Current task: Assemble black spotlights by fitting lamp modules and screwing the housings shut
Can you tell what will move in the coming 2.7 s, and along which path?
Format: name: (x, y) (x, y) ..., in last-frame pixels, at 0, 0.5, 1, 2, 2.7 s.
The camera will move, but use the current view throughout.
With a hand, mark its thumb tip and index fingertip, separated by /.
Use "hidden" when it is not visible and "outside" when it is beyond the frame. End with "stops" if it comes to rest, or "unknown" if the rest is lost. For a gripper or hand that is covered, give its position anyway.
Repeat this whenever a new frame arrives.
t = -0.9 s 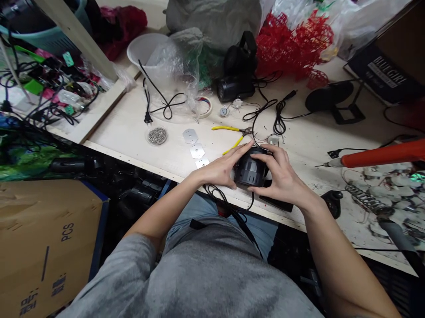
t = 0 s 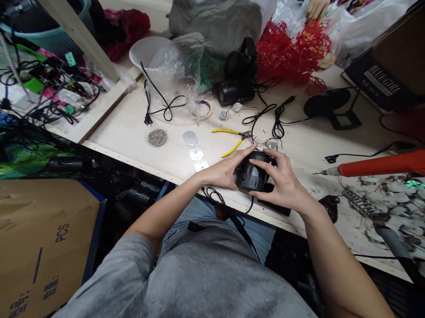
black curved housing cover: (253, 172) (252, 172) (255, 173) (258, 158) (244, 156)
black spotlight body with lamp module and cord: (244, 180) (243, 179) (246, 179) (250, 166) (237, 163)
left hand: (244, 191)/(260, 143) (241, 189)/(256, 144) (244, 190)/(263, 150) (260, 164)/(254, 145) (248, 158)/(244, 155)
right hand: (249, 190)/(250, 161) (249, 190)/(250, 161) (251, 191)/(253, 162) (257, 180)/(281, 161) (237, 174)/(246, 156)

